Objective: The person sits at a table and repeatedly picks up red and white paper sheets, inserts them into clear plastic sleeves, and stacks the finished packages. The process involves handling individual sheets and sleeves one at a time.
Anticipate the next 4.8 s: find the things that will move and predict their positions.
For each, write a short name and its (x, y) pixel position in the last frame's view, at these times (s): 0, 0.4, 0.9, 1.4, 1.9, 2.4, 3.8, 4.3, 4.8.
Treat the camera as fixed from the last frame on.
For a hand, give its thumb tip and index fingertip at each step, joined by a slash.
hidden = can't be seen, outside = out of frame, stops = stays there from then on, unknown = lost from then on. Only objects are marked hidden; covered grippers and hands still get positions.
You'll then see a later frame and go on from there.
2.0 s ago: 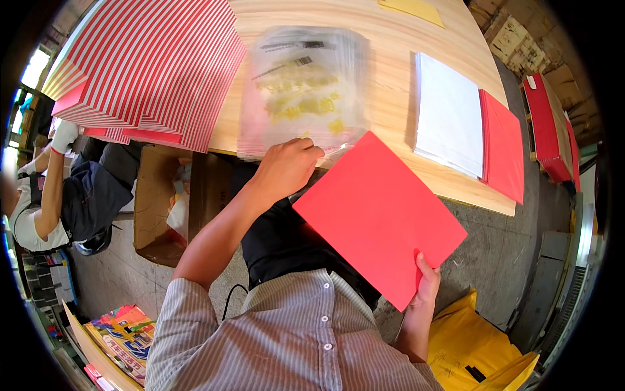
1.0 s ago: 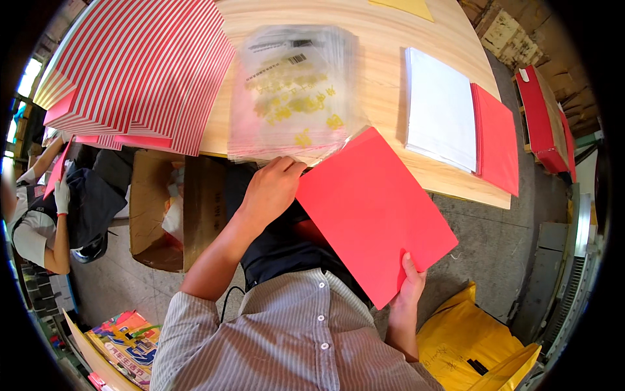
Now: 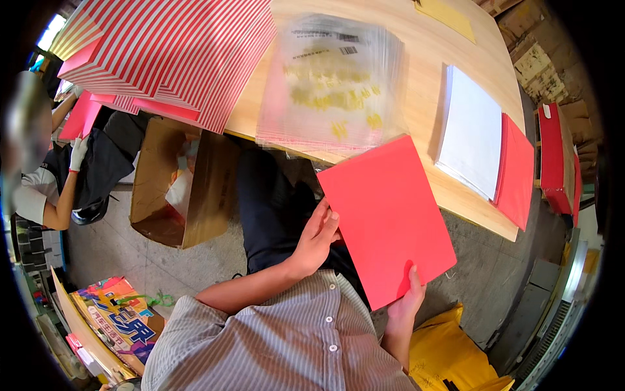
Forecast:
red paper sheet bundle: (389, 219) (392, 218) (399, 219) (400, 217) (400, 217) (400, 217) (380, 217) (375, 217) (366, 227)
left hand: (335, 212)/(341, 194) (335, 200)/(352, 198) (333, 196)/(344, 201) (331, 179)/(337, 171) (330, 184)/(329, 164) (328, 180)/(330, 162) (348, 190)/(349, 182) (371, 189)/(372, 183) (366, 193)/(368, 187)
right hand: (416, 266)/(418, 253) (416, 267)/(416, 253) (414, 267)/(422, 254) (418, 266)/(427, 253) (417, 266)/(424, 252) (416, 266)/(426, 254) (400, 266)/(401, 249) (400, 267)/(399, 250) (394, 277)/(396, 261)

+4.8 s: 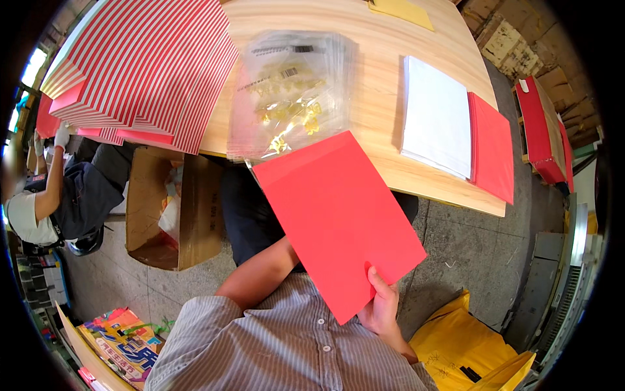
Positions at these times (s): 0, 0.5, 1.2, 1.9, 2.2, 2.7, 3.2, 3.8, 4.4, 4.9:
red paper sheet bundle: (340, 223) (350, 220) (352, 214) (356, 203) (349, 196) (349, 184) (351, 161) (350, 159) (349, 129) (337, 119)
clear printed plastic sleeve: (294, 115) (302, 120) (302, 120) (322, 139) (323, 138) (331, 142) (347, 150) (348, 154) (349, 135) (337, 125)
left hand: (340, 192)/(342, 187) (351, 199)/(353, 194) (334, 201)/(339, 194) (355, 226)/(361, 222) (336, 227)/(345, 218) (343, 229)/(348, 216) (338, 210)/(341, 205) (342, 218)/(345, 207) (345, 201)/(348, 215) (329, 187)/(338, 195)
right hand: (375, 268)/(375, 252) (378, 267)/(379, 252) (378, 261)/(376, 247) (379, 249)/(379, 234) (377, 246)/(372, 235) (377, 243)/(371, 238) (377, 216)/(369, 210) (375, 214)/(369, 206) (369, 179)/(368, 171) (360, 179)/(350, 171)

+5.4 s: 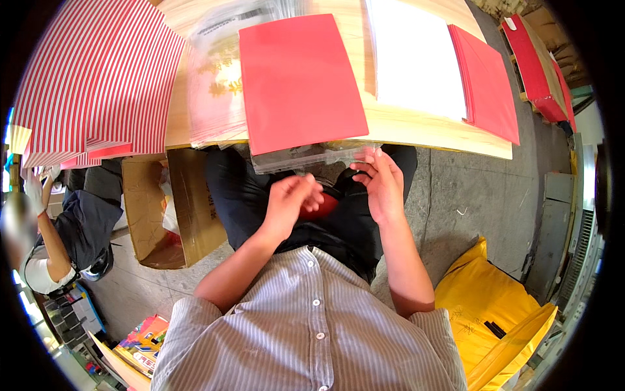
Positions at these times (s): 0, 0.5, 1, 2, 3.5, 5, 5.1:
thin adhesive backing strip: (314, 162) (297, 164) (301, 164) (302, 163) (178, 199) hidden hidden
left hand: (309, 177)/(318, 188) (356, 156)/(362, 142) (360, 152)/(361, 147) (359, 155)/(364, 147) (166, 223)/(168, 225) (161, 219)/(148, 202) (197, 204)/(181, 183)
right hand: (378, 152)/(365, 151) (370, 153)/(366, 145) (377, 144)/(367, 144) (385, 147)/(373, 146) (395, 140)/(389, 141) (363, 172)/(373, 132) (366, 163)/(363, 131)

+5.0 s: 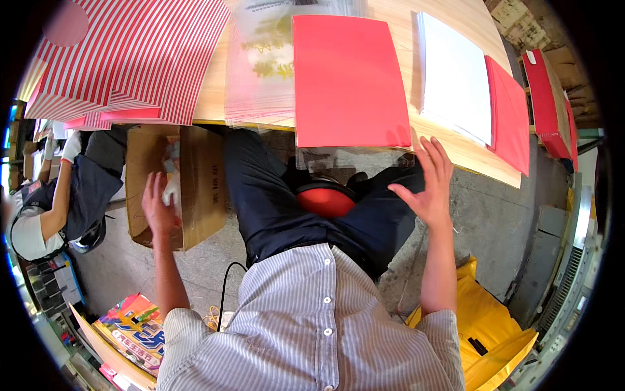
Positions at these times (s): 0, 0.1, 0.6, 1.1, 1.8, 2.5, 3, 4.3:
red paper sheet bundle: (350, 79) (350, 79) (355, 82) (355, 81) (356, 80) (359, 81) (377, 96) (523, 129)
clear printed plastic sleeve: (350, 88) (350, 88) (356, 84) (356, 82) (356, 80) (360, 81) (379, 96) (523, 129)
left hand: (170, 194)/(160, 173) (217, 185)/(205, 159) (316, 150)/(316, 144) (315, 137)/(311, 134) (294, 136)/(285, 128) (308, 132)/(296, 123) (312, 159)/(300, 153) (292, 177)/(291, 163)
right hand: (398, 181)/(418, 146) (401, 173)/(408, 143) (401, 150)/(404, 144) (401, 135)/(405, 135) (403, 145)/(407, 131) (386, 185)/(392, 168) (379, 148)/(371, 145) (522, 163)/(519, 163)

